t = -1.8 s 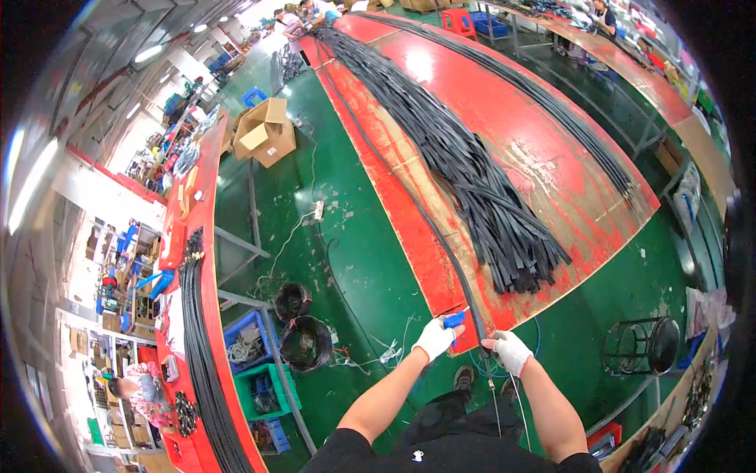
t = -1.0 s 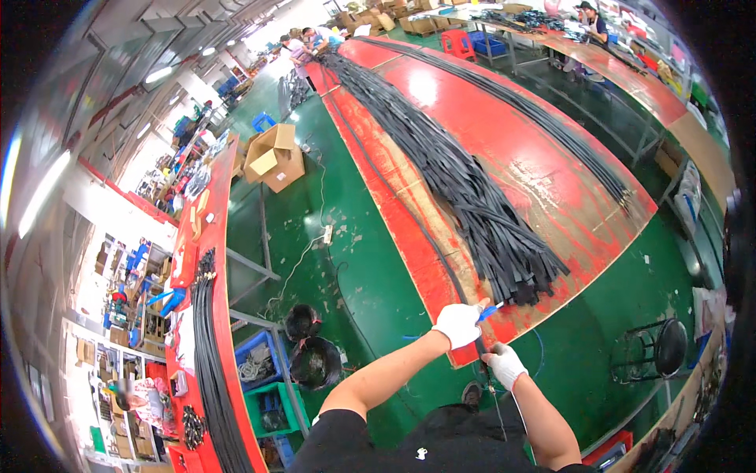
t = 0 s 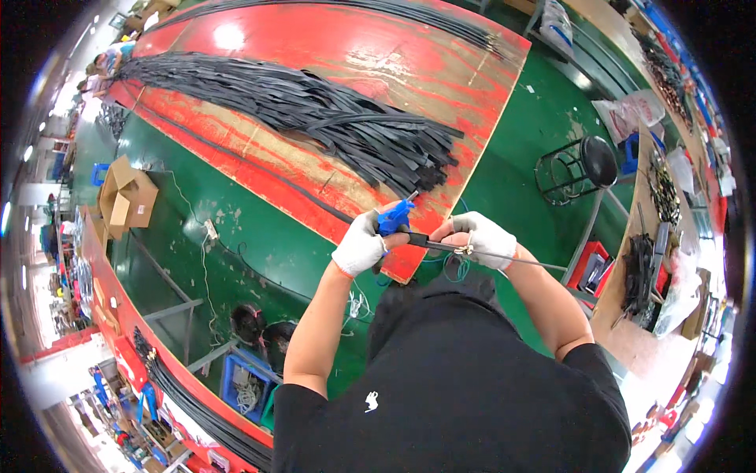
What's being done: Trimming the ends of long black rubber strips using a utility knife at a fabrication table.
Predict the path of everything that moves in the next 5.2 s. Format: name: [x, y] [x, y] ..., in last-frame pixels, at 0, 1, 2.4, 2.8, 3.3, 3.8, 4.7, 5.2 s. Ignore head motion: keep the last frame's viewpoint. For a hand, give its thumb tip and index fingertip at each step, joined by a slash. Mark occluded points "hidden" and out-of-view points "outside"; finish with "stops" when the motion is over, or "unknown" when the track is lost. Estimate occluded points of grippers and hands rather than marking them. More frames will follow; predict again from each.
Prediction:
blue air blow gun: [396, 216] [393, 218] [405, 235] [415, 235] [410, 241] [418, 241] stops
long black rubber sleeve with cable inside: [254, 163] [259, 167] [244, 159] [236, 154] [226, 173] stops
left hand: [408, 239]/[408, 216] [404, 240]/[408, 214] [409, 257]/[421, 235] [417, 260]/[435, 234] [410, 265]/[418, 244] [414, 265]/[422, 245] [410, 269]/[427, 240] [414, 262]/[427, 233]
right hand: [442, 242]/[434, 239] [429, 249]/[424, 242] [425, 261]/[431, 260] [427, 246]/[428, 243] [434, 272]/[430, 267] [438, 272]/[435, 264] [435, 268]/[435, 265] [435, 264]/[433, 264]

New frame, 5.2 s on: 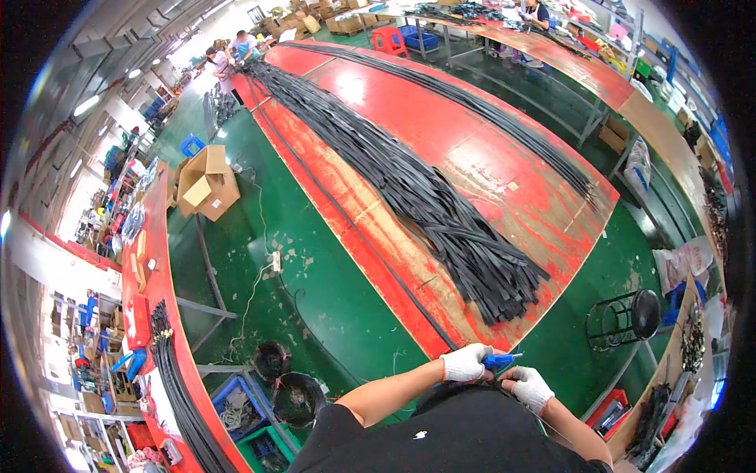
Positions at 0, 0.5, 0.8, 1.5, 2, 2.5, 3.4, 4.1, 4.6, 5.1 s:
blue air blow gun: [499, 361] [509, 365] [511, 366] [507, 365] [497, 358] [501, 358] [503, 344] [500, 354] [490, 347] [492, 336]
long black rubber sleeve with cable inside: [360, 233] [369, 244] [371, 245] [373, 245] [396, 253] [409, 261] [425, 253] [415, 253] [410, 253] [405, 244]
left hand: [490, 378]/[507, 357] [498, 382]/[514, 363] [497, 382]/[513, 364] [494, 383]/[509, 365] [492, 378]/[504, 362] [499, 376]/[510, 356] [505, 363]/[513, 342] [497, 375]/[507, 360] [488, 367]/[497, 349] [497, 355]/[500, 338]
right hand: [504, 384]/[501, 383] [511, 389]/[510, 387] [510, 390]/[509, 386] [504, 389]/[503, 386] [507, 385]/[503, 385] [514, 387]/[511, 384] [510, 367]/[507, 366] [499, 379]/[496, 381] [498, 371]/[493, 375] [509, 369]/[502, 365]

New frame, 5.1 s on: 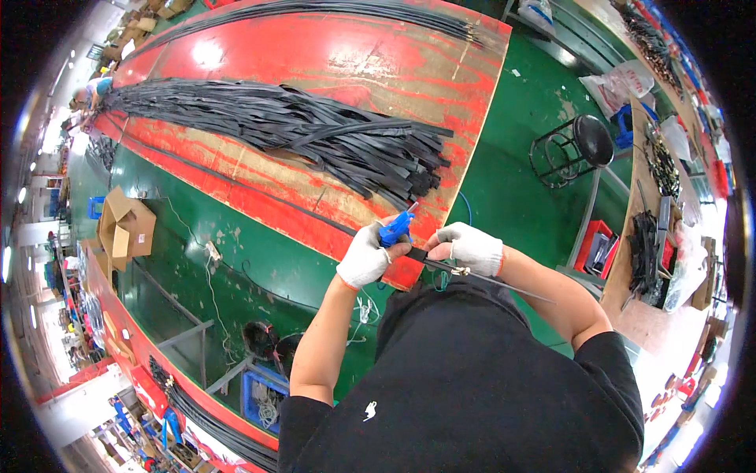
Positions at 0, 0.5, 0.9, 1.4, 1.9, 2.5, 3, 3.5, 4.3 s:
blue air blow gun: [396, 228] [410, 227] [416, 241] [419, 255] [411, 252] [402, 259] [394, 241] [381, 246] [375, 258]
long black rubber sleeve with cable inside: [248, 186] [234, 183] [234, 191] [239, 195] [270, 196] [289, 200] [282, 196] [278, 193] [300, 212]
left hand: [410, 248]/[408, 225] [420, 246]/[422, 229] [417, 261]/[419, 243] [410, 279]/[426, 265] [410, 271]/[420, 259] [416, 261]/[399, 252] [405, 246]/[390, 233] [393, 256]/[379, 239] [383, 259]/[387, 260]
right hand: [433, 257]/[427, 253] [431, 254]/[433, 256] [435, 264]/[436, 257] [429, 281]/[432, 282] [423, 276]/[424, 277] [420, 252]/[423, 253] [414, 242]/[415, 243] [405, 252]/[412, 252] [390, 255]/[392, 256]

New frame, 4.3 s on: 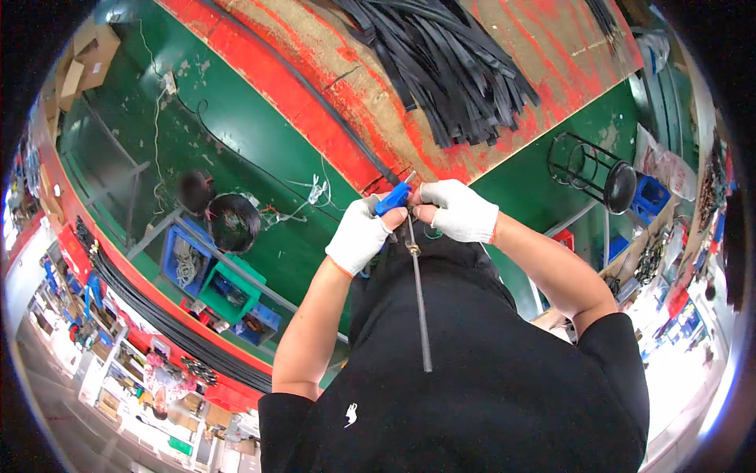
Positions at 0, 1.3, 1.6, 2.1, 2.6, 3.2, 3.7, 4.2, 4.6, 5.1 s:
blue air blow gun: [392, 199] [409, 200] [408, 199] [406, 197] [405, 190] [413, 190] [420, 189] [438, 195] [448, 196] [447, 192]
long black rubber sleeve with cable inside: [313, 91] [342, 118] [342, 120] [343, 120] [342, 119] [345, 119] [346, 120] [359, 128] [354, 123] [350, 120]
left hand: [405, 211]/[402, 204] [420, 217]/[419, 205] [420, 216]/[418, 205] [418, 213]/[417, 201] [419, 204]/[417, 195] [428, 204]/[426, 195] [434, 201]/[430, 195] [441, 203]/[436, 193] [450, 200]/[441, 189] [452, 196]/[440, 186]
right hand: [418, 212]/[415, 208] [432, 223]/[435, 211] [434, 222]/[435, 211] [433, 213]/[434, 212] [432, 211]/[431, 206] [440, 206]/[441, 201] [446, 201]/[456, 202] [457, 200]/[462, 202] [459, 196]/[465, 200] [459, 195]/[465, 195]

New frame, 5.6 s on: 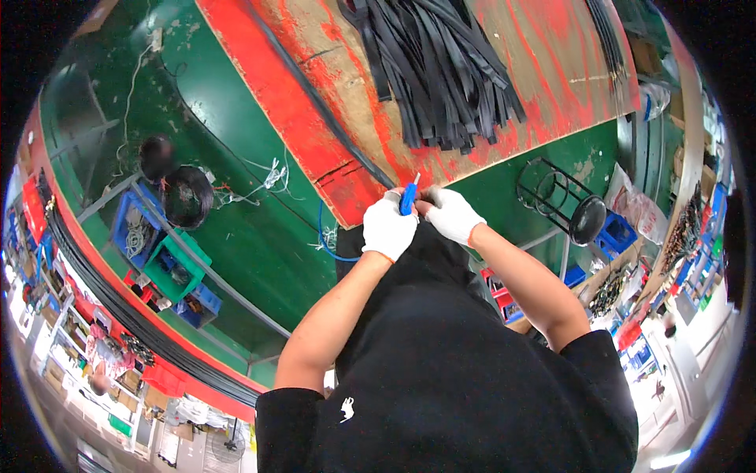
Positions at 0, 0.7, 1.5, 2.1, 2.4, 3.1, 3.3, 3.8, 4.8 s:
blue air blow gun: [409, 199] [302, 181] [360, 192] [410, 203] stops
long black rubber sleeve with cable inside: [317, 98] [300, 43] [364, 142] [321, 107] [332, 116] [329, 124] [324, 119] stops
left hand: [412, 204]/[403, 191] [293, 199]/[290, 188] [380, 217]/[375, 210] [352, 172]/[354, 174] [349, 159]/[352, 163] [366, 162]/[347, 164] [372, 173]/[350, 177] [359, 166]/[354, 179] [364, 166]/[354, 170]
right hand: [422, 204]/[421, 203] [423, 198]/[419, 196] [406, 214]/[406, 227] [395, 221]/[393, 224] [395, 230]/[399, 231] [389, 240]/[394, 240] [388, 236]/[394, 233] [383, 220]/[383, 214] [383, 214]/[388, 211]

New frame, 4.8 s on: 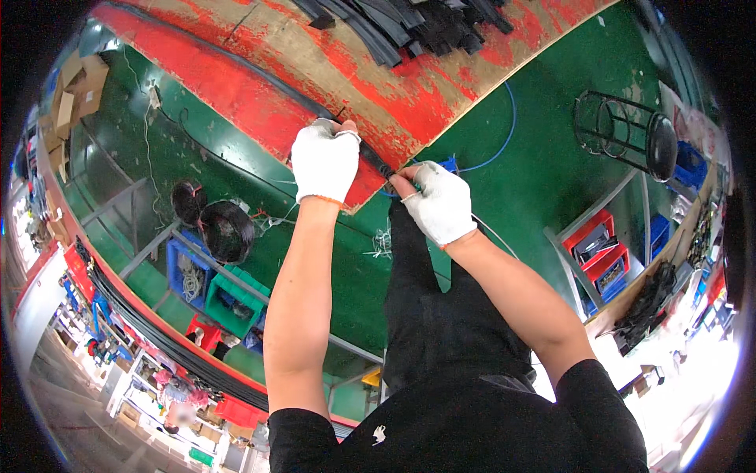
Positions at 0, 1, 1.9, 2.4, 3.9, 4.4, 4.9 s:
blue air blow gun: [448, 166] hidden hidden hidden hidden [441, 184] [396, 221]
long black rubber sleeve with cable inside: [272, 80] [304, 103] [185, 30] [176, 29] [403, 109] [345, 79] [280, 77]
left hand: [349, 123]/[343, 135] [378, 152]/[377, 162] [383, 135]/[386, 141] [378, 133]/[388, 141] [447, 172]/[454, 159] [435, 195]/[434, 178] [396, 248]/[386, 217]
right hand: [397, 181]/[405, 176] [412, 199]/[416, 193] [409, 171]/[418, 169] [408, 178]/[418, 174] [439, 153]/[452, 154] [440, 151]/[442, 154] [401, 177]/[400, 179]

